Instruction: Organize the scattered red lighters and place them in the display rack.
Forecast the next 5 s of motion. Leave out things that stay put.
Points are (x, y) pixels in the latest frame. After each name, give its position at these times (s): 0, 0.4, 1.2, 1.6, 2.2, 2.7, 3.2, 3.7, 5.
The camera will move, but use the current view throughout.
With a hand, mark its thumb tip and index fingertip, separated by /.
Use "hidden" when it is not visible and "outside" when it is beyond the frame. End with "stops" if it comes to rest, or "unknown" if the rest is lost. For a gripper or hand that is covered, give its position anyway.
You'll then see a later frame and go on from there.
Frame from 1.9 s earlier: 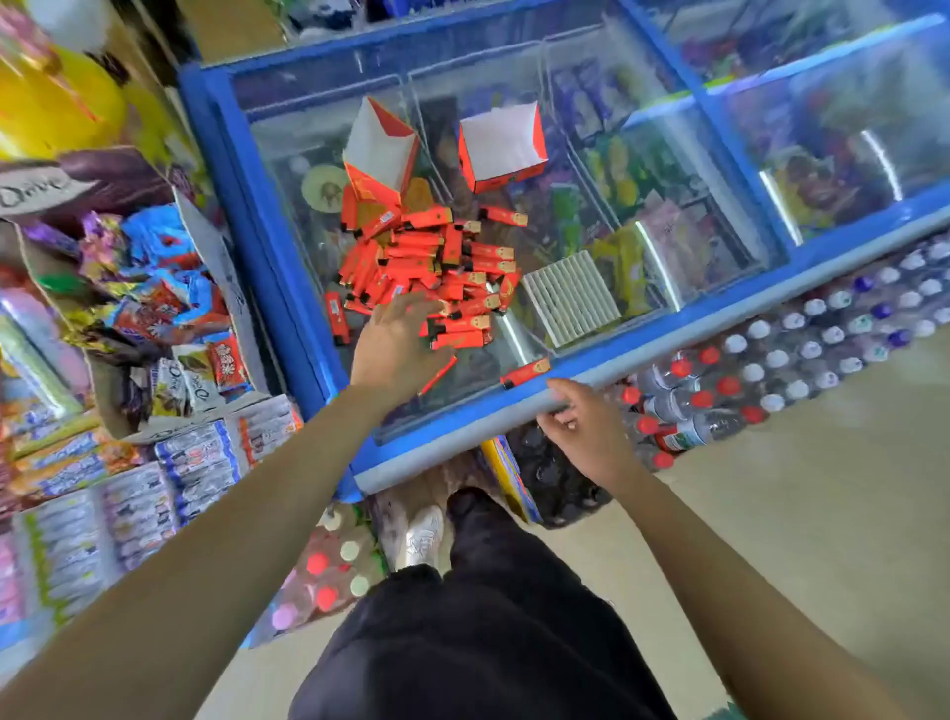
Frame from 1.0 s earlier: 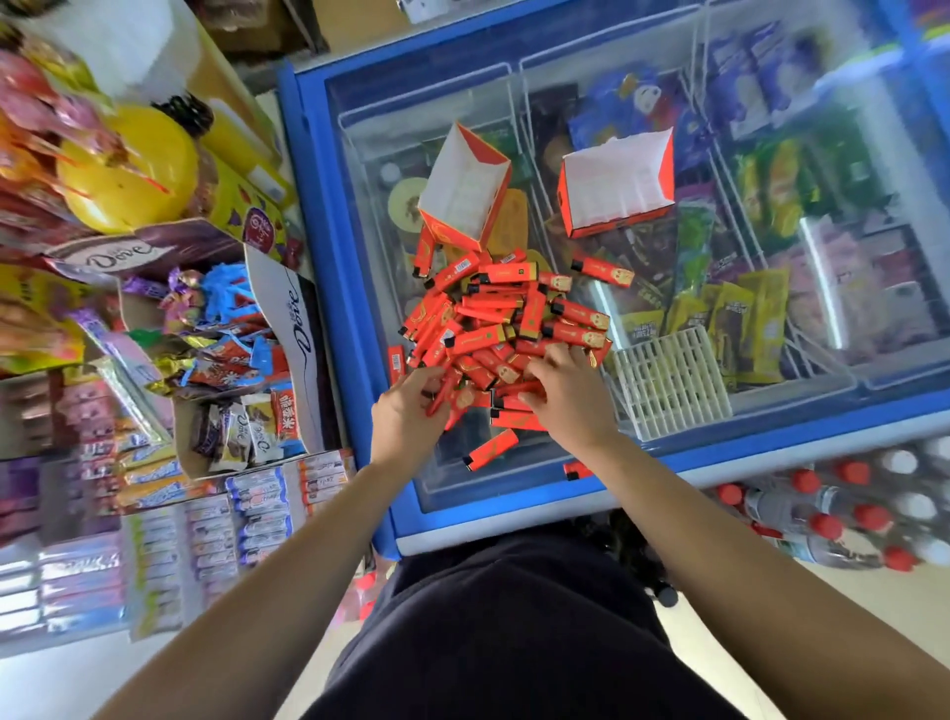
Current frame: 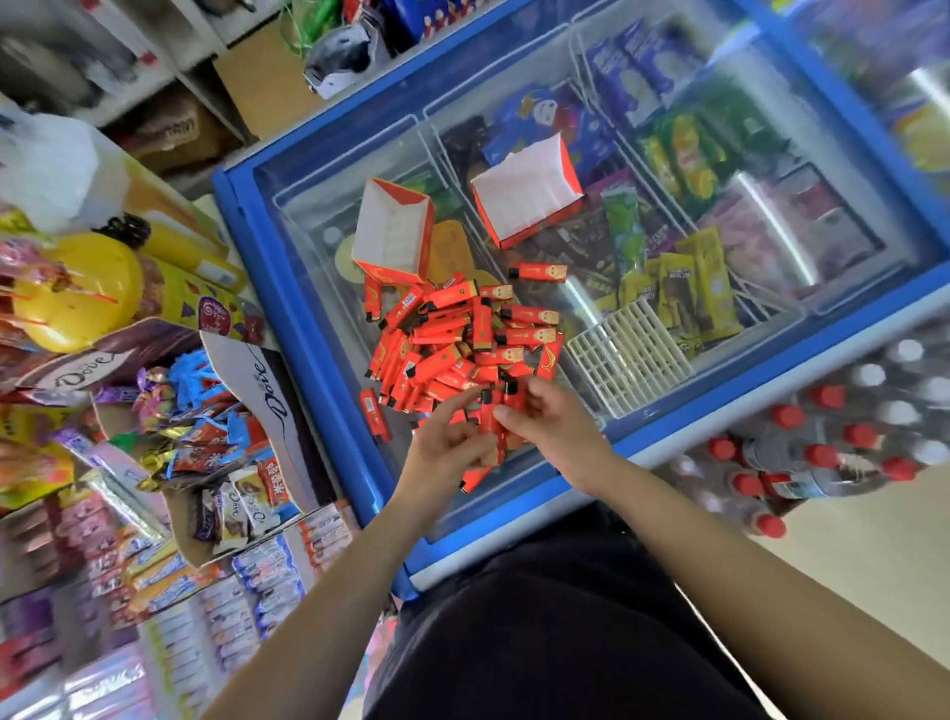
white plastic grid rack: (628, 358) (628, 358) (603, 359) (600, 361) (608, 357) stops
red lighter: (515, 398) (566, 397) (628, 376) (607, 379) (626, 375) (637, 327) (597, 317) (583, 320) (591, 308)
red lighter: (457, 417) (500, 415) (553, 316) (578, 300) (586, 300) (586, 313) (594, 299) stops
red lighter: (575, 455) (575, 455) (575, 455) (575, 455) (575, 455) (575, 455) (575, 455) (575, 455) (592, 391)
left hand: (493, 439)/(486, 396) (520, 418)/(523, 411) (551, 322)/(556, 309) (572, 301)/(576, 292) (580, 303)/(588, 291) (583, 321)/(592, 313) (548, 367)/(535, 320) (528, 358)/(534, 336) (513, 415)/(517, 398)
right hand: (496, 411)/(494, 400) (545, 402)/(552, 415) (614, 384)/(617, 381) (599, 382)/(602, 384) (612, 380)/(617, 379) (630, 338)/(625, 321) (616, 326)/(617, 311) (586, 333)/(587, 320) (591, 396)/(599, 390)

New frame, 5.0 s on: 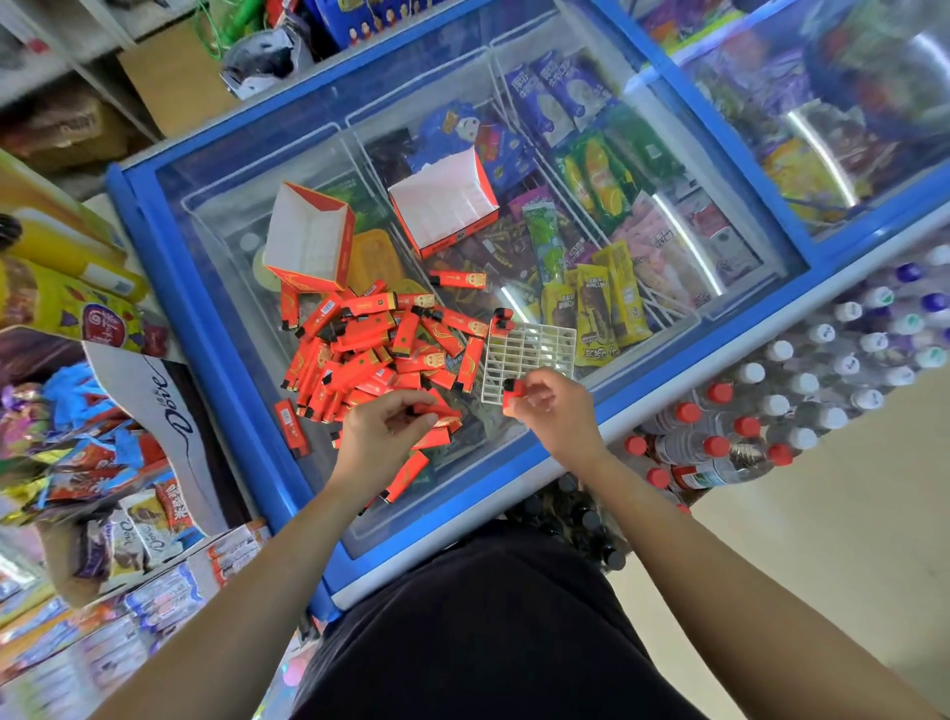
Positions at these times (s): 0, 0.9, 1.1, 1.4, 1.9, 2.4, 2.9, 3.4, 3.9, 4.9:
red lighter: (511, 395) (516, 323) (516, 324) (511, 321) stops
red lighter: (432, 411) (442, 374) (448, 365) (475, 326) (497, 324) (503, 323) (502, 332) stops
red lighter: hidden hidden hidden hidden hidden hidden hidden (349, 379) (360, 375) (410, 383)
pair of red lighters: hidden hidden hidden hidden hidden hidden hidden hidden (442, 354) (495, 389)
left hand: (431, 420)/(435, 404) (441, 386)/(441, 367) (448, 374)/(448, 355) (470, 338)/(470, 321) (492, 331)/(496, 317) (499, 337)/(502, 331) (372, 367)/(368, 346) (364, 391)/(342, 373) (377, 389)/(357, 361) (423, 402)/(420, 368)
right hand: (509, 399)/(516, 394) (517, 334)/(520, 319) (517, 334)/(520, 323) (511, 335)/(518, 322) (512, 380)/(536, 332) (514, 382)/(534, 334) (503, 382)/(515, 363) (390, 369)/(396, 324) (434, 367)/(437, 331) (476, 395)/(474, 374)

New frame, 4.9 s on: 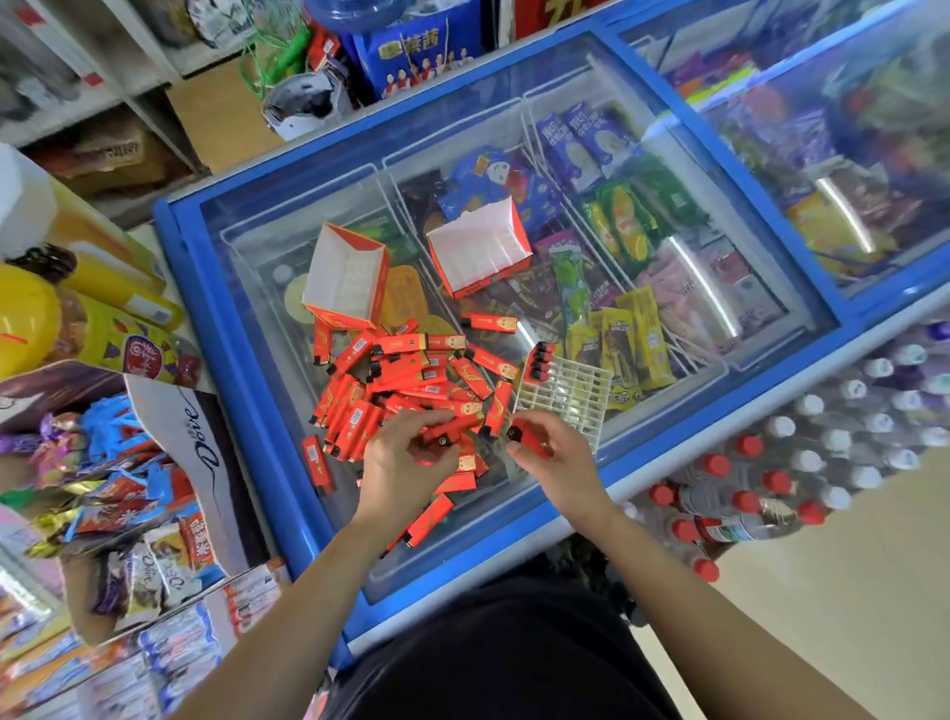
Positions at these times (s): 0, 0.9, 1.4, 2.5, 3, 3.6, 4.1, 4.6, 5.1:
red and white display box: (479, 248) (479, 248) (479, 248) (488, 285) (493, 276) (489, 272) stops
red lighter: (444, 429) (434, 358) (431, 232) (456, 262) (451, 266) (446, 263) (447, 264) (449, 266) (451, 258)
pair of red lighters: (528, 438) (484, 360) (524, 262) (501, 265) (480, 268) (476, 270) (474, 271) (490, 265) (469, 265)
left hand: (455, 449)/(455, 415) (436, 368)/(430, 346) (431, 230)/(430, 229) (444, 270)/(452, 245) (438, 274)/(450, 258) (462, 259)/(452, 259) (449, 268)/(450, 255) (450, 275)/(449, 261) (448, 267)/(451, 248)
right hand: (508, 443)/(507, 421) (456, 369)/(470, 363) (506, 264)/(515, 262) (498, 270)/(504, 257) (472, 280)/(463, 259) (464, 283)/(459, 264) (461, 278)/(462, 275) (503, 268)/(479, 244) (481, 278)/(469, 260)

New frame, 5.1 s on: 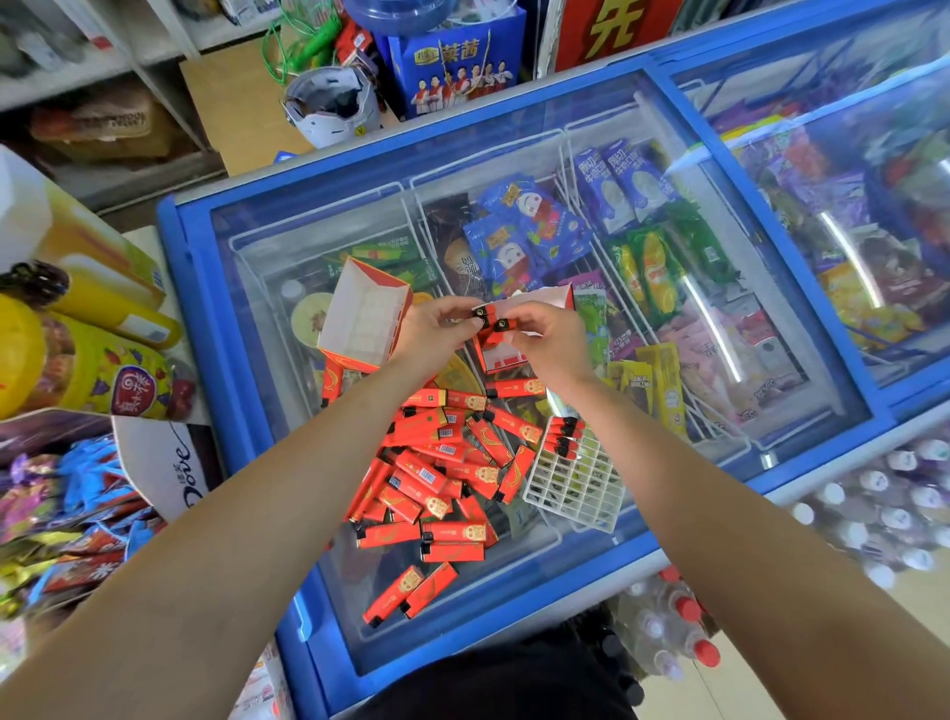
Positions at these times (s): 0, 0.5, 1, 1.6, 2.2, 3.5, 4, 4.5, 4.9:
bunch of red lighters: hidden hidden hidden (408, 420) (432, 408) (505, 436) (500, 439) (508, 412) (558, 368)
small bunch of red lighters: hidden hidden hidden (360, 475) (360, 464) (432, 425) (438, 419) (434, 405) (467, 337)
left hand: (479, 322)/(485, 304) (486, 338)/(486, 311) (419, 397)/(426, 373) (376, 477)/(355, 446) (378, 475)/(363, 440) (452, 426)/(451, 397) (461, 430)/(469, 395) (447, 416)/(429, 406) (476, 346)/(466, 332)
right hand: (512, 338)/(503, 318) (506, 341)/(502, 326) (485, 401)/(481, 376) (408, 452)/(409, 395) (426, 426)/(428, 392) (475, 440)/(470, 416) (472, 441)/(469, 445) (480, 416)/(479, 408) (528, 380)/(528, 369)

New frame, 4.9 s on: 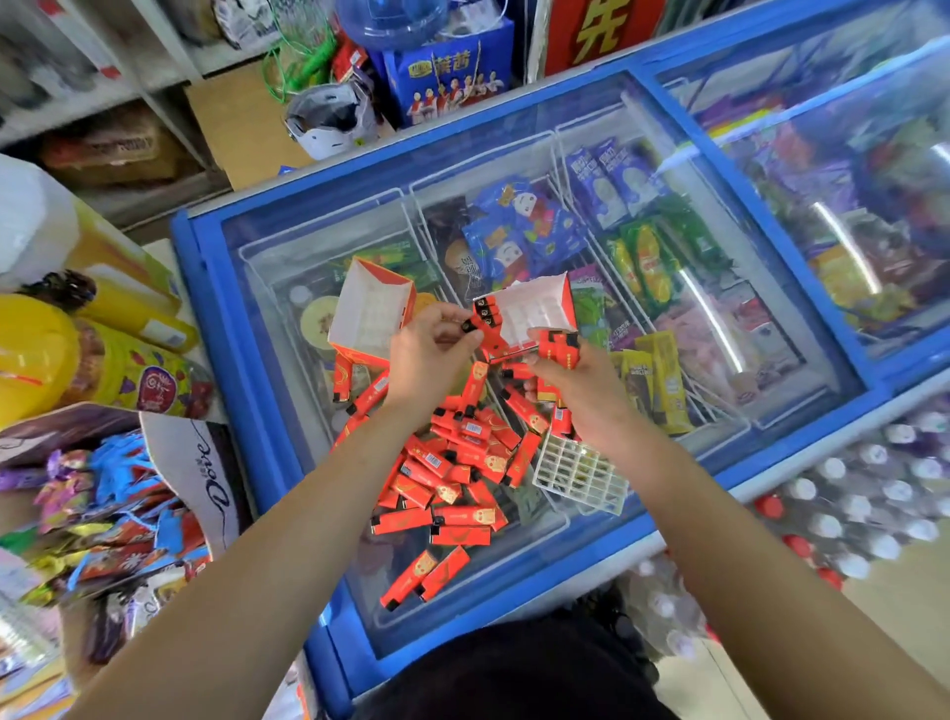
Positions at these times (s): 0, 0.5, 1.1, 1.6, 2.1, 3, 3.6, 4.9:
bunch of red lighters: (557, 350) (569, 349) (567, 364) (552, 365) (574, 300) (524, 303) (542, 297) (530, 315)
small bunch of red lighters: (469, 325) (490, 331) stops
left hand: (478, 333)/(468, 320) (494, 336)/(496, 324) (490, 343)/(492, 328) (518, 354)/(526, 329) (484, 334)/(499, 313) (484, 349)/(466, 337) (492, 347)/(476, 338) (495, 340)/(494, 306)
right hand: (528, 363)/(528, 353) (542, 351)/(545, 346) (539, 361)/(542, 356) (524, 370)/(523, 364) (563, 268)/(550, 297) (520, 315)/(502, 299) (536, 311)/(524, 287) (527, 318)/(526, 300)

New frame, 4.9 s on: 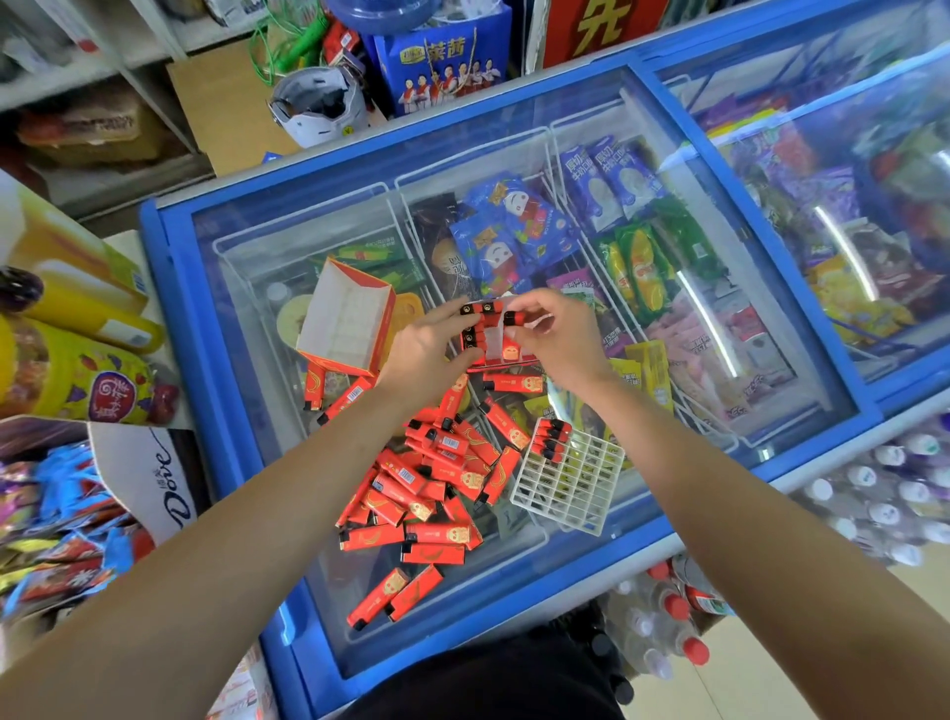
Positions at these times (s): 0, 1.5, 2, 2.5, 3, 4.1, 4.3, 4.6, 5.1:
red lighter: hidden (426, 458) (454, 474) (519, 496) (559, 493) (543, 476) stops
red lighter: hidden hidden hidden hidden hidden (426, 464) (428, 464) (450, 485) (513, 526)
left hand: (476, 352)/(475, 315) (446, 464)/(443, 439) (471, 483)/(457, 460) (484, 493)/(479, 486) (458, 485)/(464, 456) (431, 481)/(431, 455) (433, 472)/(435, 455) (447, 496)/(448, 471) (447, 502)/(441, 465)
right hand: (509, 331)/(508, 312) (560, 469)/(558, 458) (523, 494)/(531, 473) (506, 508)/(513, 479) (552, 494)/(558, 485) (535, 495)/(547, 483) (502, 520)/(505, 512) (462, 508)/(465, 470) (508, 536)/(517, 533)

